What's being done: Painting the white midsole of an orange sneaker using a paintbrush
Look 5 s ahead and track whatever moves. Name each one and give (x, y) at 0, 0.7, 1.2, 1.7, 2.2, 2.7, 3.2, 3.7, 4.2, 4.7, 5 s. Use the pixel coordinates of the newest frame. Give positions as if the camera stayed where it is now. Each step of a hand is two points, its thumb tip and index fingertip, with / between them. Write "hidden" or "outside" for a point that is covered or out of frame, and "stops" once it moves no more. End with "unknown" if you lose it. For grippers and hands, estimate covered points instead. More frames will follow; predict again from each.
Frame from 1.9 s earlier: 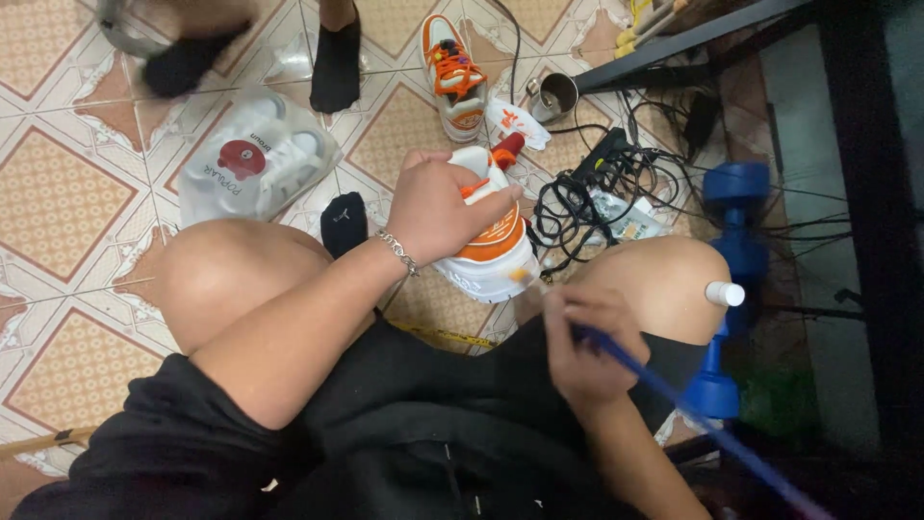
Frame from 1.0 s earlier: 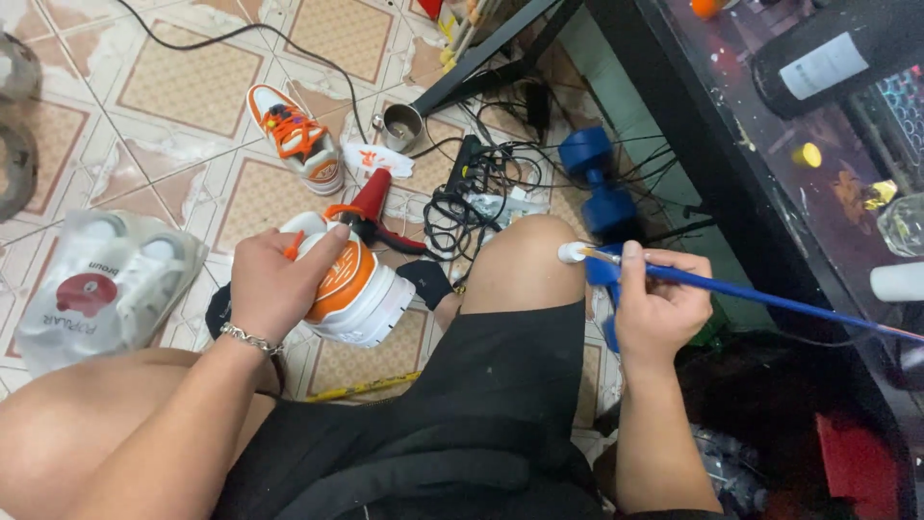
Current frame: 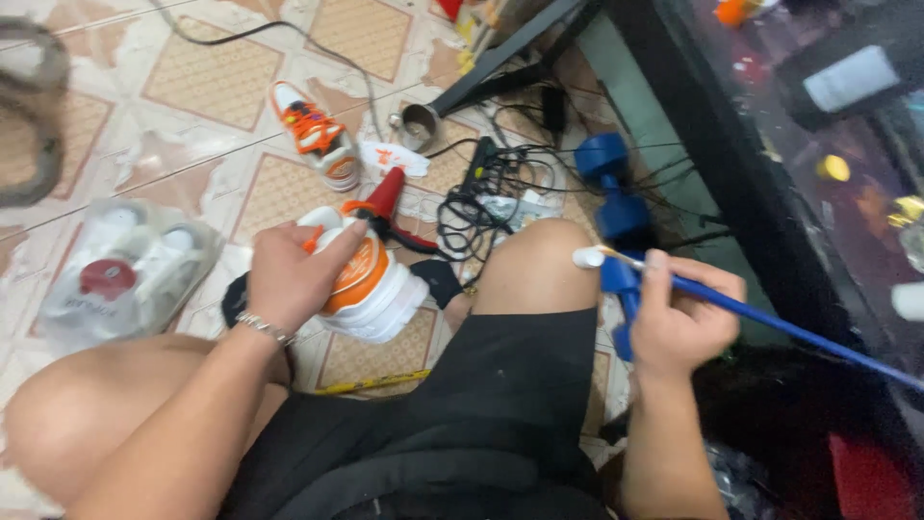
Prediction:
blue paintbrush: (761, 318) (572, 338) (571, 348) (575, 352) (569, 360) (561, 375) (559, 380) (576, 350) (557, 368) (555, 365) (532, 394)
left hand: (361, 235)/(343, 259) (376, 224)/(360, 239) (379, 220)/(362, 247) (378, 219)/(362, 243) (374, 214)/(357, 240) (376, 219)/(356, 242) (378, 220)/(352, 246) (380, 223)/(357, 245) stops
right hand: (662, 249)/(678, 271) (454, 304)/(479, 319) (462, 295)/(481, 314) (464, 293)/(480, 314) (449, 290)/(465, 313) (441, 296)/(456, 320) (424, 317)/(441, 336) (444, 297)/(468, 318) (449, 305)/(466, 330) (451, 299)/(465, 323) (423, 334)/(445, 356)

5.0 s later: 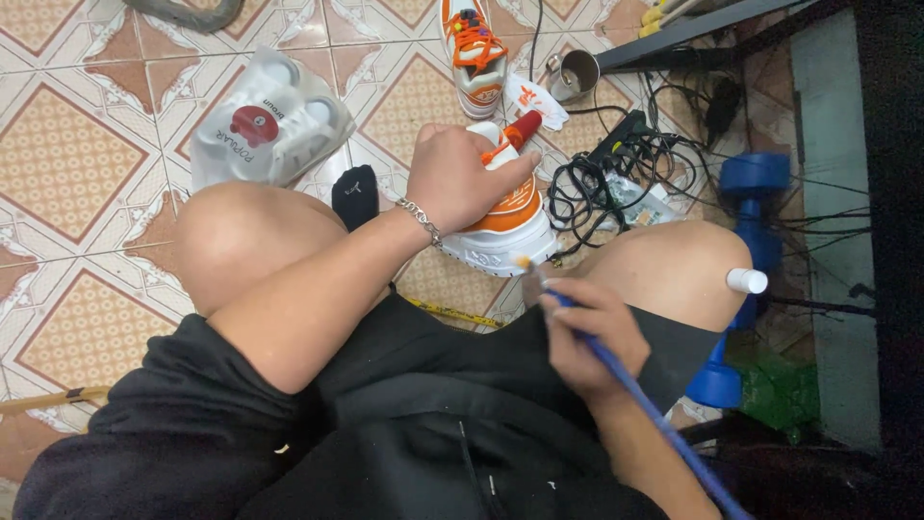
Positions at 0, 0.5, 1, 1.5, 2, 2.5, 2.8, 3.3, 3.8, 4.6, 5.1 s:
blue paintbrush: (638, 394) (658, 377) (705, 380) (725, 368) (736, 377) (737, 373) (736, 379) (739, 392) (682, 395) (700, 390) (913, 431)
left hand: (532, 159)/(496, 182) (531, 159)/(497, 180) (535, 165)/(499, 182) (537, 168)/(504, 183) (536, 172)/(503, 186) (535, 172)/(505, 186) (531, 173)/(503, 186) (523, 166)/(497, 179) (518, 156)/(474, 181) (510, 155)/(481, 180) (491, 164)/(458, 198)
right hand: (540, 293)/(555, 322) (580, 275)/(585, 303) (573, 282)/(595, 306) (599, 257)/(614, 284) (603, 272)/(622, 300) (590, 277)/(608, 303) (582, 283)/(602, 309) (609, 277)/(628, 309) (573, 309)/(608, 321) (585, 302)/(619, 311) (834, 316)/(864, 345)

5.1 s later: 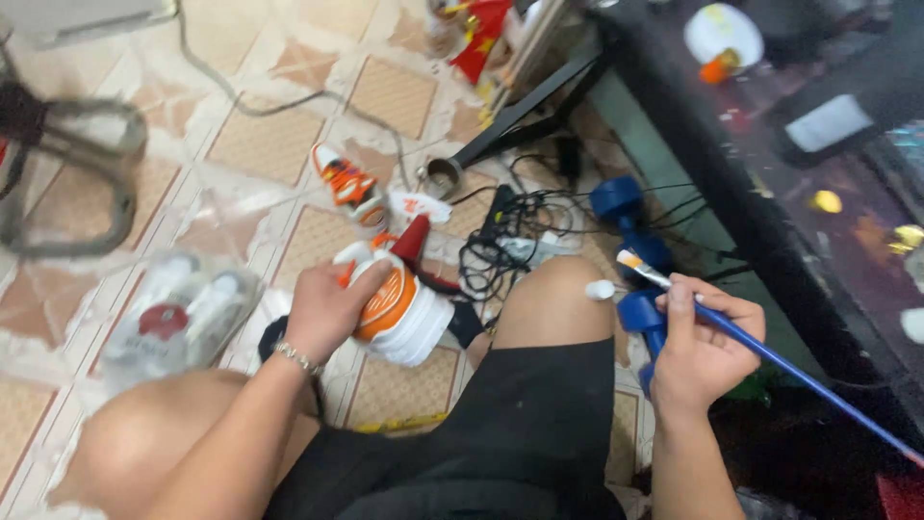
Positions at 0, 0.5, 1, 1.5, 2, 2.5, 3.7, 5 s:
orange and white sneaker: (387, 300) (380, 307) (364, 300) (375, 300) (396, 282) (392, 279) (407, 278) (410, 282)
blue paintbrush: (772, 358) (756, 333) (743, 328) (763, 353) (612, 362) (593, 363) (612, 354) (630, 334)
left hand: (383, 269)/(367, 306) (369, 269)/(368, 307) (355, 266)/(344, 293) (372, 269)/(356, 286) (385, 264)/(376, 290) (386, 263)/(368, 294) (375, 275)/(371, 295) (378, 285)/(375, 299)
right hand: (680, 290)/(711, 304) (641, 292)/(655, 301) (632, 286)/(643, 297) (671, 293)/(685, 305) (515, 341)/(543, 338) (510, 333)/(535, 335) (512, 338)/(537, 337) (526, 308)/(548, 309)

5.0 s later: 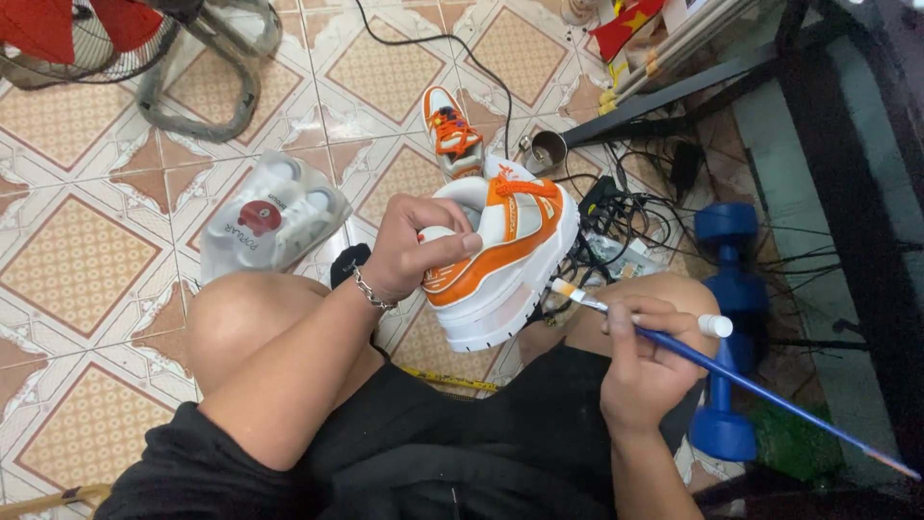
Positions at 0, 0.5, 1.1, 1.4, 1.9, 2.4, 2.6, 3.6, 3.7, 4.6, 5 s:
orange and white sneaker: (502, 253) (484, 243) (476, 242) (472, 242) (471, 241) (470, 245) (471, 248) stops
blue paintbrush: (736, 381) (662, 423) (624, 421) (646, 423) (660, 415) (639, 423) (663, 412) (662, 413) (651, 429) (645, 424) (629, 427)
left hand: (469, 247)/(460, 260) (474, 230)/(465, 242) (477, 226)/(463, 239) (484, 230)/(458, 246) (487, 231)/(461, 245) (488, 234)/(458, 247) (487, 237)/(468, 245) (486, 233)/(474, 250) (485, 234)/(472, 252) stops
right hand: (615, 315)/(643, 324) (556, 367)/(589, 374) (537, 364)/(566, 374) (536, 354)/(562, 365) (540, 332)/(565, 341) (526, 351)/(550, 361) (552, 318)/(561, 348) (562, 322)/(573, 350) (537, 349)/(558, 381) (544, 331)/(559, 365) (524, 340)/(540, 365)

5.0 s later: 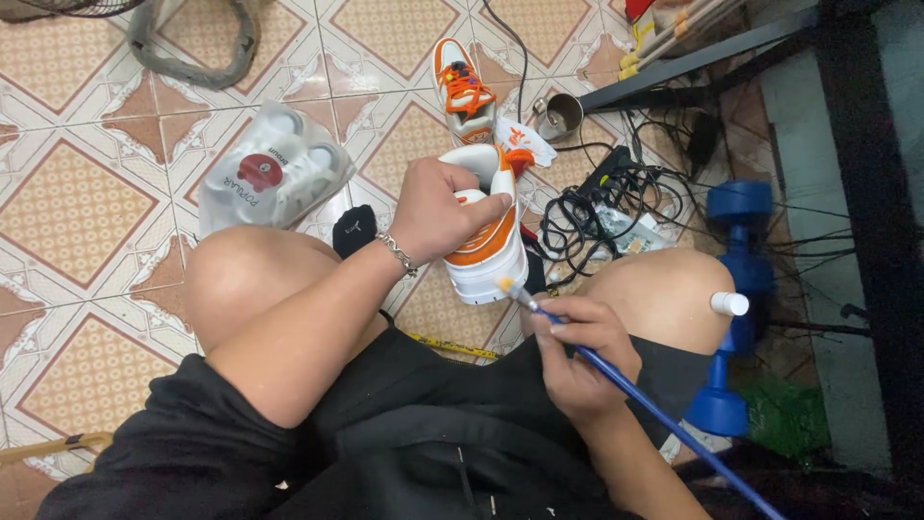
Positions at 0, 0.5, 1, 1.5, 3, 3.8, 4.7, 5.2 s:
orange and white sneaker: (484, 221) (482, 224) (483, 224) (472, 229) (511, 223) (527, 222) (527, 234) (523, 237)
blue paintbrush: (640, 400) (647, 402) (663, 393) (913, 422) (868, 414) (719, 389) (737, 393) (741, 366)
left hand: (494, 201)/(479, 217) (497, 205)/(478, 221) (496, 202)/(477, 220) (470, 174)/(453, 214) (488, 222)/(475, 235) (503, 233)/(502, 234) (507, 250)/(514, 236) (512, 256)/(477, 260)
right hand: (537, 310)/(552, 336) (543, 305)/(557, 334) (576, 294)/(588, 328) (815, 344)/(847, 361) (820, 351)/(850, 374) (611, 313)/(642, 324) (595, 319)/(632, 329) (614, 277)/(634, 305)

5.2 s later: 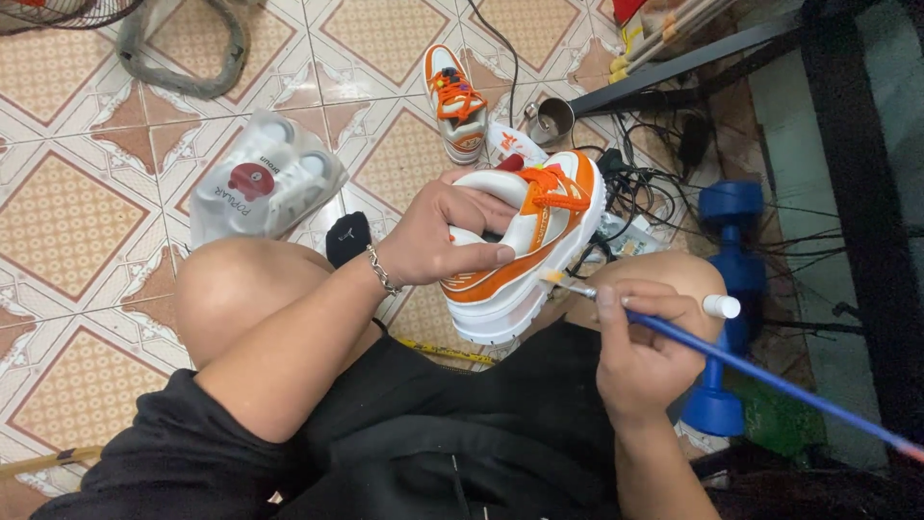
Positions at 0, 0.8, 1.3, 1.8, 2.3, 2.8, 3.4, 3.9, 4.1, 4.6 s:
blue paintbrush: (736, 365) (704, 401) (699, 407) (653, 402) (692, 401) (705, 411) (657, 405) (646, 409) (650, 409) (710, 392)
left hand: (509, 260)/(475, 265) (508, 247)/(466, 260) stops
right hand: (610, 279)/(631, 307) (575, 310)/(598, 340) (589, 310)/(610, 344) (557, 315)/(581, 349) (590, 295)/(604, 332) (570, 304)/(592, 337) (550, 329)/(577, 358) (560, 318)/(578, 356) (555, 313)/(573, 354) (586, 299)/(606, 331)

